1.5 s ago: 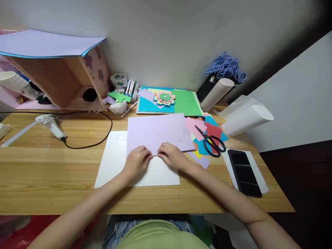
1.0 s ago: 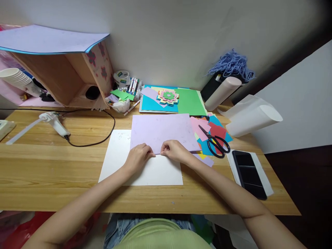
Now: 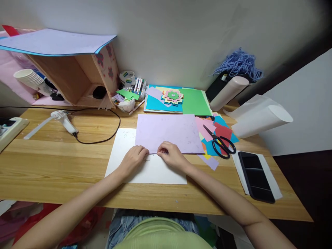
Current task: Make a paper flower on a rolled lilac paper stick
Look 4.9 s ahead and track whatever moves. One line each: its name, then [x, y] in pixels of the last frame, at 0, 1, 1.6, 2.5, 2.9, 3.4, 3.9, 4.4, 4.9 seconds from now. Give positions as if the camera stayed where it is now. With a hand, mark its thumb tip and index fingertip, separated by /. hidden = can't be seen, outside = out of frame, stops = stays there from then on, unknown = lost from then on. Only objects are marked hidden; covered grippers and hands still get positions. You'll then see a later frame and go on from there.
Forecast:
left hand: [145, 154]/[147, 155] [142, 150]/[135, 151] [142, 152]/[138, 151] [145, 152]/[143, 152] [158, 155]/[158, 156] [157, 154]/[156, 157] [158, 154]/[155, 155] [168, 151]/[168, 154] [175, 151]/[174, 154]
right hand: [160, 153]/[159, 155] [159, 153]/[159, 153] [158, 157]/[148, 154] [168, 156]/[160, 154] [164, 155]/[161, 156] [163, 153]/[166, 155] [170, 154]/[171, 155] [173, 152]/[173, 154] [180, 151]/[180, 153]

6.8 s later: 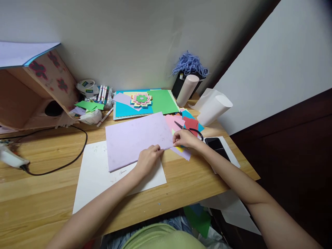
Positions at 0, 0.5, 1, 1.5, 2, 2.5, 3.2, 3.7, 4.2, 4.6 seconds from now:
left hand: [158, 154]/[164, 152] [161, 152]/[162, 155] [168, 147]/[166, 151] [168, 147]/[167, 149] [168, 145]/[166, 148] [166, 146]/[166, 146] [168, 146]/[163, 143] [167, 145]/[162, 142] [167, 145]/[162, 144] [167, 146]/[162, 146]

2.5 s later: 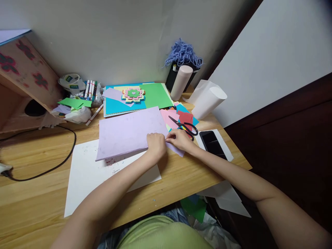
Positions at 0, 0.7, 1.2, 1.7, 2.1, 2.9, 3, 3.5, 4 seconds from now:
left hand: [160, 142]/[160, 142] [162, 142]/[157, 139] [161, 141]/[156, 139] [161, 141]/[156, 140] [161, 142]/[156, 142] [150, 147]/[152, 150] [151, 147]/[152, 150] [154, 146]/[155, 149] [154, 146]/[155, 148]
right hand: [167, 141]/[167, 141] [167, 141]/[173, 138] [169, 141]/[173, 137] [169, 140]/[171, 138] [164, 143]/[164, 142] [160, 145]/[162, 145] stops

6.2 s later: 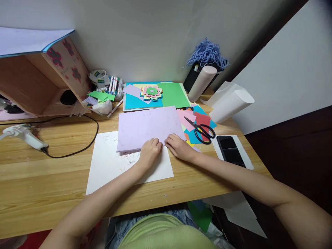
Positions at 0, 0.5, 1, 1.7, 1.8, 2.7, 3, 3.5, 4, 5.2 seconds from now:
left hand: [159, 146]/[159, 148] [159, 145]/[158, 141] [161, 145]/[155, 142] [151, 149]/[154, 149] [152, 149]/[154, 149] [155, 146]/[152, 150] [152, 147]/[150, 148] [149, 147]/[148, 147] [152, 150]/[153, 151] [155, 147]/[155, 149]
right hand: [167, 144]/[166, 147] [169, 144]/[168, 145] [167, 144]/[172, 140] [161, 148]/[160, 149] [160, 148]/[160, 150] [160, 148]/[160, 150] [160, 146]/[160, 149] [162, 148]/[158, 149] [161, 150]/[158, 150] [159, 146]/[159, 147]

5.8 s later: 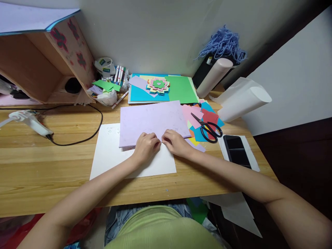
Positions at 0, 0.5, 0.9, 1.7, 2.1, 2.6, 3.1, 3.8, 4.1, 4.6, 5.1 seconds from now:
left hand: [159, 142]/[159, 145] [158, 141]/[157, 143] [159, 142]/[155, 139] [144, 148]/[149, 146] [147, 146]/[147, 146] [146, 145]/[145, 148] [147, 144]/[148, 147] [153, 142]/[152, 145] [154, 141]/[152, 144] [154, 140]/[153, 143] [155, 141]/[150, 141]
right hand: [165, 141]/[163, 144] [165, 141]/[165, 140] [163, 141]/[170, 136] [158, 145]/[156, 147] [159, 145]/[158, 147] [159, 144]/[159, 148] [158, 143]/[157, 146] [159, 142]/[159, 144] [159, 142]/[158, 144] [160, 140]/[159, 142] [161, 141]/[160, 141]

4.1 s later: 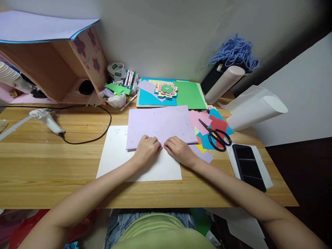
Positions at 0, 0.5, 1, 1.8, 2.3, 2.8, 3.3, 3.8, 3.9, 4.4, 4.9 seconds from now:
left hand: [161, 145]/[159, 147] [161, 144]/[159, 147] [161, 145]/[157, 145] [160, 146]/[153, 144] [141, 152]/[145, 151] [143, 149]/[144, 150] [139, 149]/[139, 150] [140, 148]/[137, 146] [140, 149]/[137, 147] [146, 147]/[145, 149] [146, 147]/[150, 149]
right hand: [166, 146]/[165, 148] [167, 145]/[166, 147] [167, 145]/[167, 145] [165, 146]/[170, 143] [158, 150]/[156, 152] stops

